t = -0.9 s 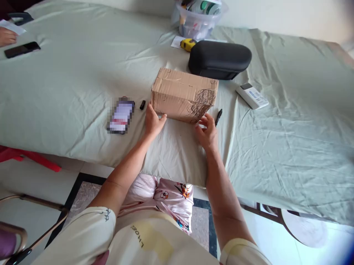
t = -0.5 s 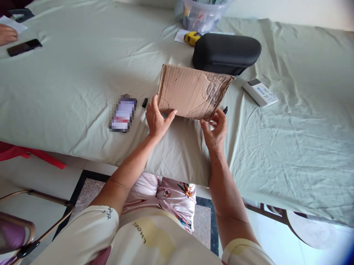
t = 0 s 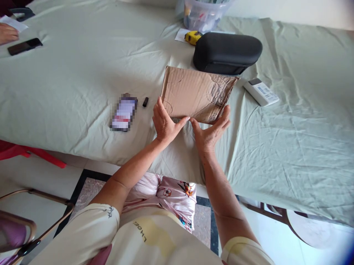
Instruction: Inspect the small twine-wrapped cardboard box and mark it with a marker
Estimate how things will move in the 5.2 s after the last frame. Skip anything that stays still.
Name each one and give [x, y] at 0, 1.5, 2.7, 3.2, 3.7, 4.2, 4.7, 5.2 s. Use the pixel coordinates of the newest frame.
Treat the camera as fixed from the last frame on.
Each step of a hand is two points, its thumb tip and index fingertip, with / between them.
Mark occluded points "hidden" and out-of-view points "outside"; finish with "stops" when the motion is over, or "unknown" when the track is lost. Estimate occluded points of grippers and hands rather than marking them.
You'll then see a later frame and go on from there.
brown cardboard box with scribbles: [197, 95] [190, 96] [190, 95] [193, 94] [194, 95] [193, 94] [194, 96] [193, 100]
left hand: [190, 115]/[159, 95] [173, 106]/[173, 99] [164, 116]/[158, 104] [182, 115]/[159, 98] [181, 114]/[159, 96] [159, 104]/[156, 95] [173, 107]/[158, 96] [181, 111]/[161, 91]
right hand: [192, 119]/[228, 104] [209, 117]/[210, 110] [201, 125]/[203, 121] [192, 121]/[214, 108] [196, 120]/[216, 108] [214, 117]/[215, 112] [213, 115]/[215, 117] [207, 118]/[224, 109]

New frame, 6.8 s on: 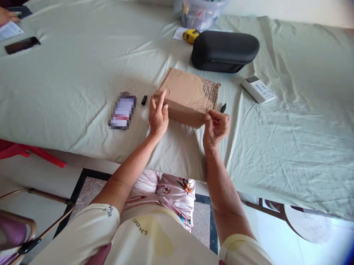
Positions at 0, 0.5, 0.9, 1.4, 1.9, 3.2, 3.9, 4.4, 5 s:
brown cardboard box with scribbles: [189, 96] [192, 94] [192, 95] [192, 96] [195, 89] [190, 87] [192, 86] [199, 87] [209, 97]
left hand: [167, 105]/[165, 92] [188, 123]/[184, 102] [185, 122]/[184, 102] [179, 117]/[179, 99] [170, 110]/[171, 92] [173, 108]/[171, 112] [172, 105]/[167, 104] [187, 120]/[163, 90] [185, 123]/[176, 94]
right hand: [207, 117]/[208, 112] [193, 117]/[192, 111] unknown

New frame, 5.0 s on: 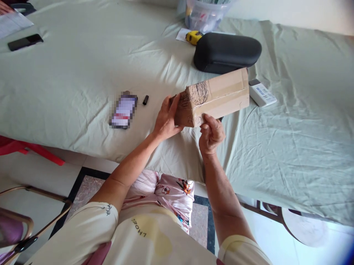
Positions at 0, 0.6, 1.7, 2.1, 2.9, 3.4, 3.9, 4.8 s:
brown cardboard box with scribbles: [211, 99] [211, 98] [198, 92] [198, 91] [200, 91] [196, 89] [188, 88] [195, 85]
left hand: [186, 123]/[178, 95] [186, 122]/[179, 91] [165, 111]/[162, 110] [173, 112]/[163, 106] [183, 114]/[164, 104] [169, 106]/[160, 100] [173, 104]/[150, 87] [178, 106]/[153, 82]
right hand: [204, 126]/[202, 114] [237, 115]/[234, 106] [206, 122]/[206, 122] [204, 120]/[208, 120] [194, 118]/[210, 116] [207, 117]/[207, 119] [196, 122]/[200, 126] [220, 113]/[230, 104]

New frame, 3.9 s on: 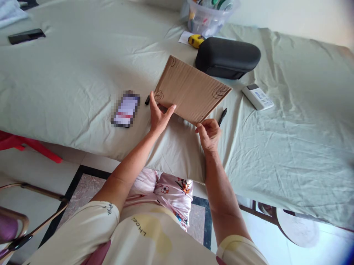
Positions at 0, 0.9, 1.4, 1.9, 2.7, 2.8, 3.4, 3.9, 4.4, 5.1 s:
brown cardboard box with scribbles: [190, 90] [197, 87] [197, 88] [201, 81] [207, 76] [209, 78] [212, 81] [213, 82] [214, 83] [211, 85]
left hand: [175, 104]/[152, 87] [180, 107]/[157, 82] [175, 102]/[152, 82] [187, 116]/[171, 91] [179, 108]/[162, 91] [183, 112]/[161, 88] [188, 130]/[173, 89] [178, 113]/[160, 88] [173, 109]/[165, 90] [167, 104]/[164, 92]
right hand: [197, 122]/[201, 127] [221, 115]/[230, 106] [226, 119]/[227, 114] [220, 115]/[219, 116] [195, 121]/[196, 124] [192, 123]/[192, 126] [189, 126]/[188, 128] [184, 127]/[183, 126] [191, 120]/[189, 126] [231, 114]/[239, 107]

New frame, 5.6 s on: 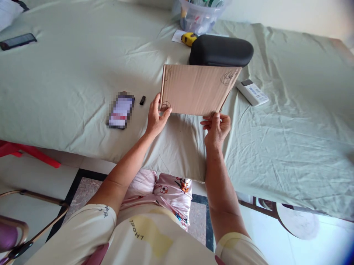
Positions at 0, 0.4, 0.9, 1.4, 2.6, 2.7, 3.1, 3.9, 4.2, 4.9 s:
black marker: [217, 115] [217, 115] [217, 115] [217, 115] [217, 115] [217, 115] [214, 119] [177, 125] [176, 119] [196, 117]
left hand: [169, 110]/[160, 93] [174, 113]/[155, 91] [170, 109]/[153, 90] [169, 105]/[162, 98] [166, 104]/[172, 89] [166, 104]/[171, 89] [167, 104]/[172, 87] [175, 109]/[172, 89] stops
right hand: [220, 111]/[214, 117] [195, 116]/[207, 119] [207, 113]/[208, 121] [207, 112]/[211, 119] [220, 122]/[219, 114] [217, 121]/[217, 114] [217, 123]/[213, 119] [188, 134]/[188, 125] [180, 127]/[177, 120] [201, 127]/[200, 117]

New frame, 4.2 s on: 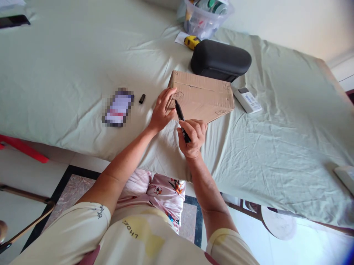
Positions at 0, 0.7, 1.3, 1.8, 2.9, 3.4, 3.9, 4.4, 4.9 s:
black marker: [183, 121] [205, 120] [215, 124] [218, 123] [226, 125] [226, 125] [226, 125] [226, 125] hidden
smartphone with lit screen and ring: [118, 107] [118, 107] [118, 107] [120, 107] [172, 118] [176, 120] [120, 103] [119, 108] [119, 109]
left hand: [174, 108]/[173, 88] [176, 111]/[173, 88] [155, 101]/[149, 90] [126, 119]/[105, 108] [177, 134]/[155, 125] [181, 134]/[159, 126] [126, 116]/[107, 108] [134, 115]/[116, 96] [179, 107]/[174, 87]
right hand: [179, 128]/[177, 121] [200, 129]/[200, 120] [209, 125]/[211, 120] [212, 126]/[217, 115] [165, 151]/[158, 139] [169, 148]/[163, 140] [206, 119]/[199, 121] [216, 121]/[224, 115] [206, 120]/[214, 115]

